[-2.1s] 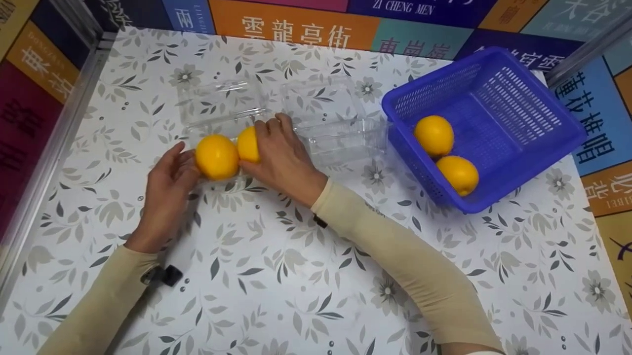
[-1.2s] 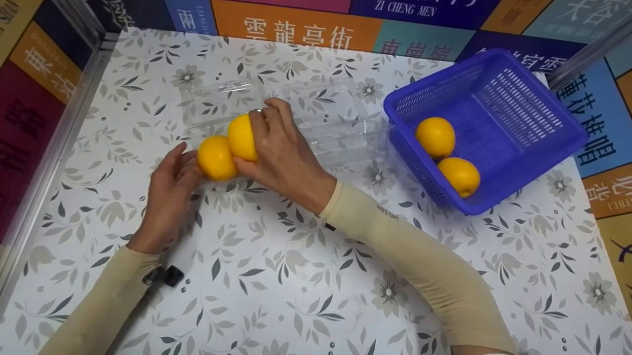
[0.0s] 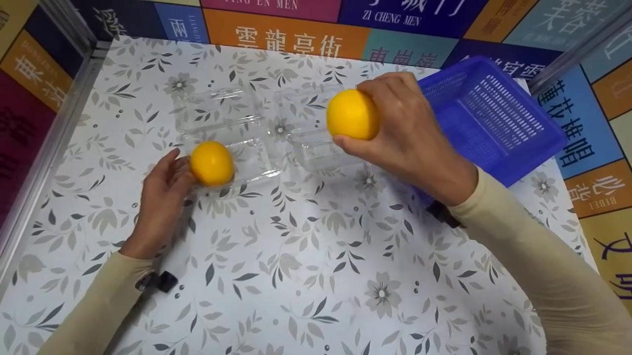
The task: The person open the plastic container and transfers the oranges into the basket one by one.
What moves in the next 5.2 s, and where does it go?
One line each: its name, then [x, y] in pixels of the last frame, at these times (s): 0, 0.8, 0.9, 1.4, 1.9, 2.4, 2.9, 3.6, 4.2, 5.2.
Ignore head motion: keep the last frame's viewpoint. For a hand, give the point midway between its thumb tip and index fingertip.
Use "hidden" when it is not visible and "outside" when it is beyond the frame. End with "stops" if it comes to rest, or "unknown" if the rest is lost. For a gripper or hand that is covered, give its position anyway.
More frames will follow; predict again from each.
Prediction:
orange: [353, 116] [446, 106] [451, 110] [467, 131] [461, 142] stops
right hand: [353, 111] [445, 97] [451, 101] [466, 125] [460, 137] [460, 131] [470, 100] [418, 98] [368, 109] [294, 139]

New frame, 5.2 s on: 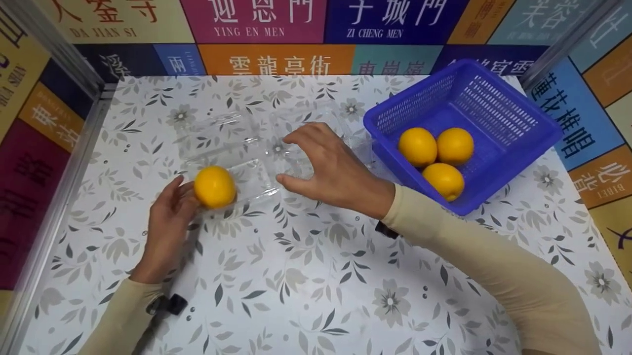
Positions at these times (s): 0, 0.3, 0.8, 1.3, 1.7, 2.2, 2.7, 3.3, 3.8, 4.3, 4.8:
orange: [214, 187] [214, 187] [214, 187] [214, 187] [214, 187] [213, 184] [213, 186] [213, 181] [228, 179] [269, 187] [322, 173]
right hand: [287, 157] [273, 167] [250, 184] [238, 190] [232, 192] [216, 185] [216, 185] [217, 180] [233, 175] [272, 184] [322, 169]

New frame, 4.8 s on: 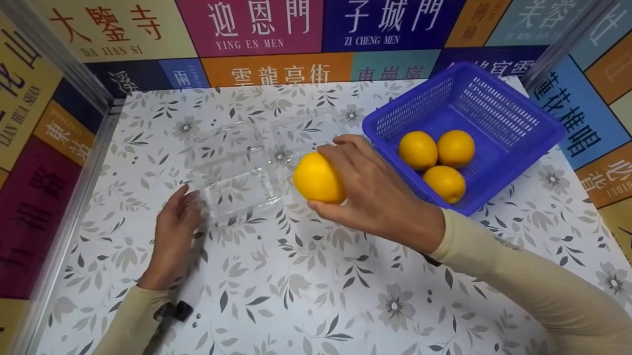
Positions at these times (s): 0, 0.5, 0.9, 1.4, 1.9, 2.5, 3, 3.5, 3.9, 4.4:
orange: [320, 178] [376, 133] [426, 109] [468, 104] [482, 113] [477, 122] stops
right hand: [320, 174] [377, 128] [425, 103] [471, 95] [485, 105] [480, 116] [476, 118] [475, 116] [482, 114] unknown

